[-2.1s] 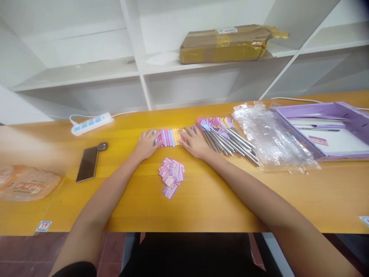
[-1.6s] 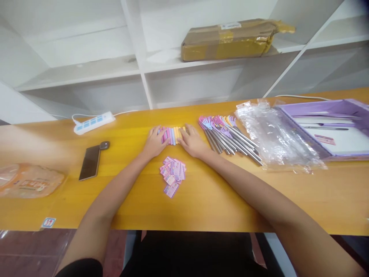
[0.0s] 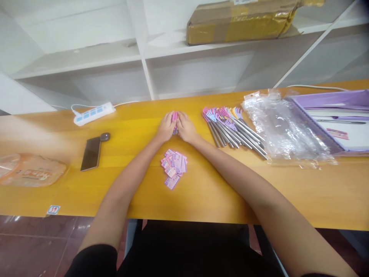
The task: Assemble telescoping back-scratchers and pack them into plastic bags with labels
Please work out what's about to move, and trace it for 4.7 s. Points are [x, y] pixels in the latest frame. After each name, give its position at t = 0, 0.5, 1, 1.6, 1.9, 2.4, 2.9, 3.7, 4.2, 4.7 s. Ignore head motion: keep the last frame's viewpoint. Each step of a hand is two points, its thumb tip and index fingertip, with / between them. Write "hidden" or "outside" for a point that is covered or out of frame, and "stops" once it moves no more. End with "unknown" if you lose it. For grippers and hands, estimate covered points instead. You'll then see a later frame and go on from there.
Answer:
light blue handle sleeve: hidden hidden hidden hidden [151, 130] [151, 130] [150, 126] [149, 126] [144, 124] [143, 119]
left hand: [176, 117]/[176, 111] [174, 115]/[175, 111] [171, 113]/[176, 115] [161, 114]/[166, 113] [152, 114]/[158, 111] [147, 127]/[146, 123] [148, 130]/[148, 123] [148, 130]/[147, 124] [144, 127]/[144, 127] [142, 121]/[145, 123]
right hand: [176, 116]/[175, 112] [176, 115]/[173, 111] [180, 114]/[176, 110] [187, 111]/[181, 110] [221, 93]/[205, 92] [253, 120]/[249, 122] [246, 126]/[247, 125] [232, 130]/[236, 132] [227, 134]/[232, 135] [232, 132]/[231, 132]

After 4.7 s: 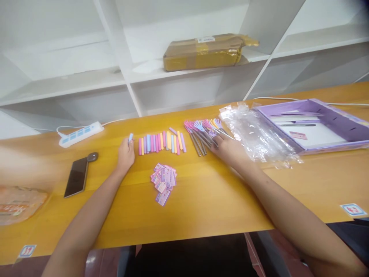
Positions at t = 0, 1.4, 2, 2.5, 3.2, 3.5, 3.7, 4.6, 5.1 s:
light blue handle sleeve: [130, 139] [161, 177] [157, 177] [157, 179] [152, 176] [151, 174] [152, 175] [155, 182] [131, 158]
blue-claw telescoping back-scratcher: hidden [199, 162] [195, 167] [194, 168] [179, 166] [175, 165] [176, 168] [172, 179] [165, 144]
left hand: [131, 140]/[134, 141] [161, 181]/[167, 175] [158, 181]/[164, 177] [157, 183]/[165, 179] [155, 179]/[161, 174] [152, 177]/[158, 172] [151, 179]/[158, 174] [156, 187]/[163, 182] [143, 157]/[150, 152]
right hand: [214, 143]/[214, 143] [194, 159]/[186, 167] [191, 165]/[181, 172] [191, 166]/[181, 174] [197, 157]/[189, 157] [197, 153]/[188, 156] [200, 155]/[187, 161] [190, 172]/[179, 175] [188, 142]/[187, 126]

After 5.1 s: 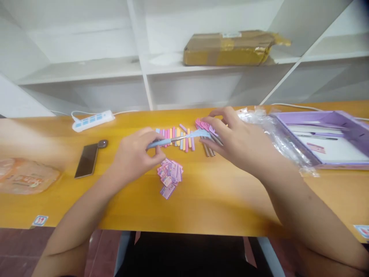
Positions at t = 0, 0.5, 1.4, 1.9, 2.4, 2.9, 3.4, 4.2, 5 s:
light blue handle sleeve: [158, 143] [160, 134] [153, 120] [81, 104] [87, 96] [95, 89] [89, 89] [170, 116] [159, 119]
blue-claw telescoping back-scratcher: [179, 138] [186, 128] [179, 117] [205, 90] [207, 91] [222, 81] [227, 73] [185, 114] [177, 118]
left hand: [156, 148]/[163, 143] [164, 138]/[165, 132] [138, 125]/[143, 132] [80, 105]/[82, 114] [87, 90]/[89, 99] [101, 91]/[102, 91] [90, 91]/[99, 91] [165, 117]/[175, 116] [148, 119]/[153, 129]
right hand: [203, 138]/[204, 122] [218, 122]/[201, 122] [222, 107]/[219, 121] [336, 60]/[356, 76] [319, 82]/[335, 81] [328, 76]/[364, 78] outside [214, 106]/[203, 110] [203, 117]/[199, 120]

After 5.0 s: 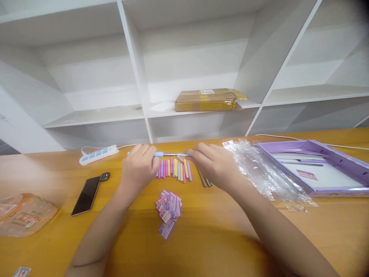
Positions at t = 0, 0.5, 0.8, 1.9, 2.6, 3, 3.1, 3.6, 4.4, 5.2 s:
light blue handle sleeve: [157, 155] [120, 140] [92, 140] [105, 142] [161, 154] [160, 156] [159, 156] [157, 154] [157, 133] [110, 145]
blue-claw telescoping back-scratcher: [172, 155] [172, 136] [192, 128] [207, 127] [179, 151] [179, 152] [179, 153] [177, 153] [203, 129] [198, 132]
left hand: [149, 155]/[153, 163] [115, 144]/[110, 150] [89, 143]/[81, 151] [100, 144]/[102, 148] [149, 157]/[158, 161] [145, 156]/[155, 161] [145, 157]/[156, 161] [144, 155]/[151, 161] [126, 149]/[133, 131] [103, 148]/[108, 151]
right hand: [190, 154]/[188, 156] [226, 130]/[224, 132] [286, 115]/[291, 117] [300, 119]/[301, 117] [197, 146]/[191, 149] [197, 148]/[195, 150] [197, 148]/[194, 151] [196, 150]/[195, 152] [241, 127]/[242, 130] [276, 117]/[276, 119]

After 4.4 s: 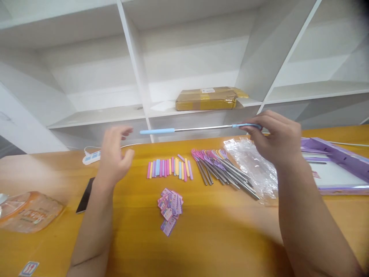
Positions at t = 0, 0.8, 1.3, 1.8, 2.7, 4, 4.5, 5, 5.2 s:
light blue handle sleeve: [157, 132] [112, 144] [117, 146] [116, 146] [113, 145] [160, 150] stops
blue-claw telescoping back-scratcher: [203, 128] [198, 130] [218, 128] [213, 128] [204, 127] [172, 146] [171, 145] [172, 145] [174, 140]
clear plastic bag: hidden hidden hidden hidden hidden hidden hidden [277, 156] [304, 109]
left hand: [128, 148]/[135, 130] [106, 147]/[110, 150] [109, 149]/[112, 151] [107, 149]/[113, 151] [104, 146]/[108, 151] [155, 152]/[157, 158] [154, 152]/[156, 157] [153, 153]/[156, 158] [156, 153]/[164, 142]
right hand: [241, 125]/[242, 127] [277, 115]/[277, 116] unknown

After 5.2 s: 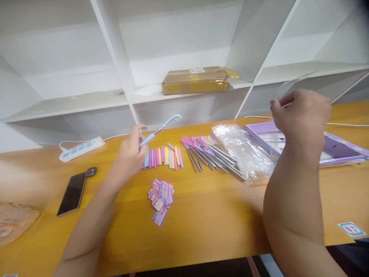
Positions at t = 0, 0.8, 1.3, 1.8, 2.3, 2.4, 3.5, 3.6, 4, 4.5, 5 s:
light blue handle sleeve: [146, 140] [158, 148] [175, 140] hidden hidden hidden hidden hidden [178, 143] [173, 146] [166, 148]
blue-claw telescoping back-scratcher: [160, 129] [161, 129] [188, 124] [208, 138] [195, 150] [194, 149] [180, 152] [179, 152] [160, 139] [153, 142] [139, 142]
clear plastic bag: [291, 88] [145, 133] [154, 136] [73, 120] [81, 125] [74, 126] [92, 129] [93, 128] [60, 122] [77, 130] [87, 132]
left hand: [141, 146]/[149, 132] [174, 151]/[169, 160] [175, 158]/[170, 164] [132, 136]/[130, 142] [135, 142]/[130, 150] [136, 142]/[132, 152] [160, 147]/[161, 146] [164, 151]/[166, 149] [140, 133]/[142, 138] [148, 138]/[149, 139] [149, 138]/[151, 141]
right hand: [272, 105]/[277, 108] [193, 131]/[198, 141] [185, 122]/[182, 130] [210, 143]/[213, 157] [196, 149]/[185, 158] [193, 148]/[183, 156] [181, 153]/[169, 133] [180, 153]/[168, 133] [184, 147]/[179, 149] [181, 150]/[186, 162] [181, 157]/[183, 164]

